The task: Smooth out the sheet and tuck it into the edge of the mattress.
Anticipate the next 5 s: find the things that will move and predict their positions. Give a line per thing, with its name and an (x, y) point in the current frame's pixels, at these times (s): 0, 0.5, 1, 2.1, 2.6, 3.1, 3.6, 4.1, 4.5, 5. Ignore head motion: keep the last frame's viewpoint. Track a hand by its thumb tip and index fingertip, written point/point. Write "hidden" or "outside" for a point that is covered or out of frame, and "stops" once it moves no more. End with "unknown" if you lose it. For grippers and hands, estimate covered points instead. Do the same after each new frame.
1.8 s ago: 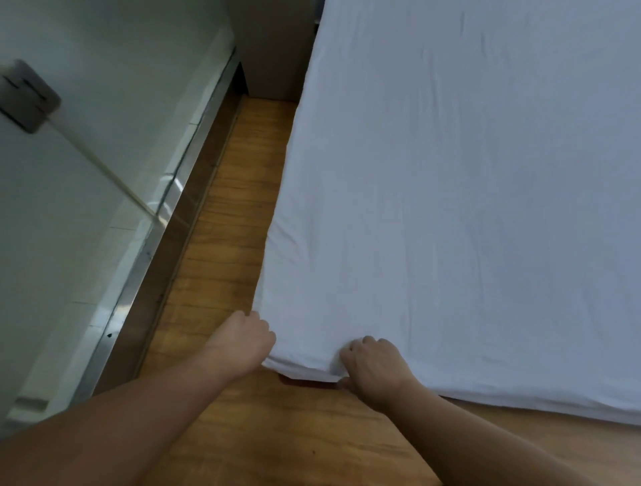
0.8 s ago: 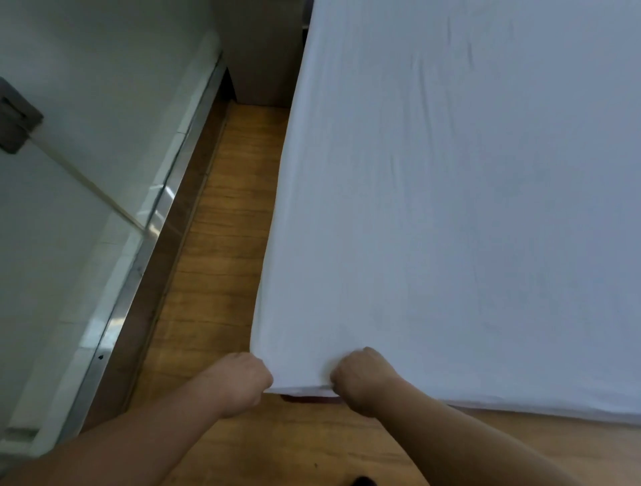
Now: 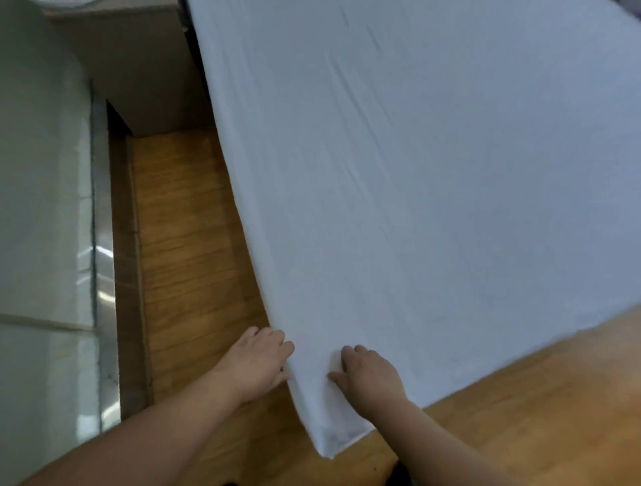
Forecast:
white bed sheet: (421, 170) (430, 154) (427, 127) (400, 186) (398, 175) (397, 175) (396, 180) (388, 166) (372, 144) (374, 144)
left hand: (294, 367)/(291, 346) (264, 321)/(273, 315) (273, 265)/(263, 269) (273, 273)/(271, 277) (268, 264)/(262, 273) (267, 270)/(258, 270) (264, 276)/(256, 276) (256, 226)/(258, 226) (243, 166)/(242, 174) (237, 170)/(234, 178)
right hand: (328, 366)/(345, 367) (298, 363)/(321, 349) (272, 365)/(300, 362) (309, 372)/(306, 374) (306, 371)/(304, 372) (307, 368)/(302, 373) (302, 374)/(296, 379) (271, 287)/(279, 292) (244, 270)/(251, 263) (259, 261)/(253, 265)

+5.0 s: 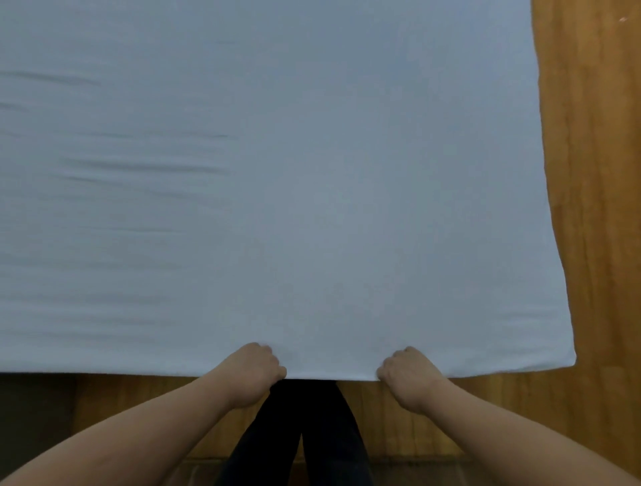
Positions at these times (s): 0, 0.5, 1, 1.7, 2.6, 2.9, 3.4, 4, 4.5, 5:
white bed sheet: (275, 175) (269, 182) (224, 184) (226, 186) (161, 184) (146, 185) (131, 177) (108, 187) (43, 178) (19, 176)
left hand: (264, 368)/(270, 372) (234, 372)/(235, 366) (163, 357)/(168, 359) (159, 363)/(160, 371) (79, 353)/(92, 354) (65, 353)/(74, 356) (60, 361)/(66, 364) (32, 365)/(38, 361) outside outside
right hand: (398, 371)/(392, 375) (322, 377)/(332, 363) (277, 365)/(280, 361) (282, 362)/(288, 369) (181, 365)/(192, 356) (180, 356)/(187, 361) (176, 357)/(185, 364) (154, 371)/(170, 364) (59, 373)/(78, 366) (60, 360)/(71, 367)

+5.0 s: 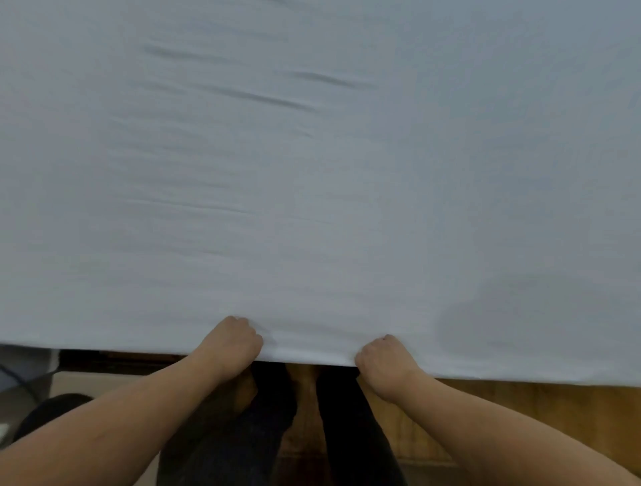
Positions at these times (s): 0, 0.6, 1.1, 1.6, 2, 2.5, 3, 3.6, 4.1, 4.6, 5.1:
white bed sheet: (320, 175) (305, 182) (302, 181) (303, 180) (260, 192) (211, 188) (205, 173) (189, 178) (103, 156) (90, 141) (48, 150)
left hand: (245, 340)/(246, 342) (241, 354)/(241, 356) (242, 344)/(245, 345) (242, 349)/(246, 348) (181, 344)/(185, 337) (147, 340)/(152, 342) (131, 336)/(140, 339) (116, 345)/(125, 342) (14, 333)/(29, 329) (17, 340)/(34, 338) outside
right hand: (370, 357)/(371, 363) (372, 358)/(372, 368) (374, 361)/(374, 374) (369, 359)/(366, 370) (273, 370)/(288, 359) (253, 349)/(255, 358) (249, 347)/(257, 356) (215, 344)/(224, 345) (119, 340)/(128, 338) (119, 346)/(131, 349) (12, 338)/(45, 323)

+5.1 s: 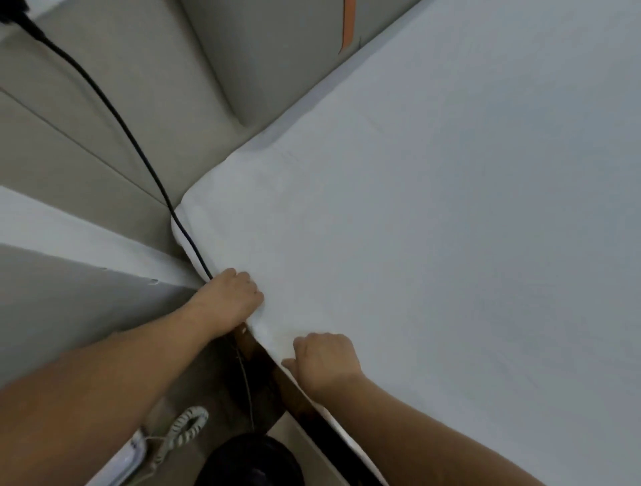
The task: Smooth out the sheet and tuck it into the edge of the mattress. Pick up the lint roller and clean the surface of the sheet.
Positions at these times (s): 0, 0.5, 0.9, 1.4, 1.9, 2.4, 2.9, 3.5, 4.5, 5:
white bed sheet: (451, 230) (421, 221) (424, 214) (418, 214) (404, 202) (391, 201) (407, 208) (516, 242) stops
left hand: (244, 298)/(251, 296) (232, 282)/(235, 290) (223, 273)/(232, 281) (222, 278)/(228, 287) (213, 277)/(211, 270) (192, 258)/(198, 264) (189, 258)/(179, 260) (350, 330)/(350, 341) unknown
right hand: (282, 352)/(301, 348) (275, 338)/(274, 335) (279, 344)/(276, 344) (272, 345)/(275, 347) (234, 312)/(252, 304) (252, 309)/(247, 308) (242, 310)/(246, 313) (426, 405)/(432, 412) unknown

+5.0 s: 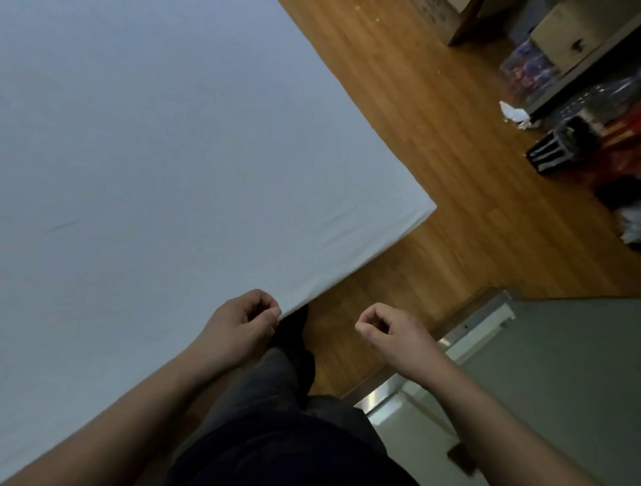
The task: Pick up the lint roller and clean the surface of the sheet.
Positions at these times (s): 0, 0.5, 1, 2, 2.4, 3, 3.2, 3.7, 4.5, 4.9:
left hand: (276, 312)/(277, 319) (398, 161)/(400, 167) (568, 103)/(571, 109) outside outside outside outside outside outside outside
right hand: (356, 323)/(359, 329) (469, 183)/(472, 190) (629, 106)/(632, 110) outside outside outside outside outside outside outside

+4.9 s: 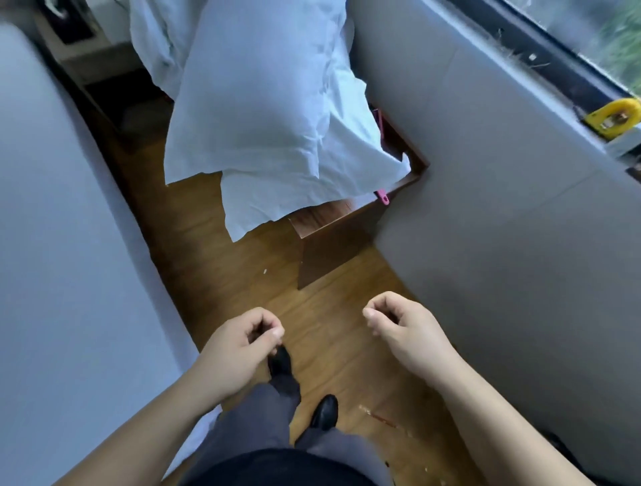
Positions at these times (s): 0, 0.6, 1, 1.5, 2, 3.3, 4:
lint roller with pink handle: (382, 195) (382, 195) (382, 195) (376, 114) (401, 103) outside (378, 6)
pink plastic lint roller cover: (379, 122) (379, 122) (379, 122) (369, 111) (386, 105) (332, 41) (336, 41)
left hand: (279, 331)/(282, 340) (335, 185)/(340, 188) (358, 185)/(365, 182) (376, 150)/(382, 148) (383, 130)/(391, 126) (319, 43)/(320, 56) (328, 30)/(307, 34)
right hand: (366, 309)/(368, 319) (406, 183)/(406, 185) (379, 176)/(383, 173) (382, 163)/(387, 170) (413, 154)/(420, 157) (428, 77)/(428, 85) (419, 76)/(418, 85)

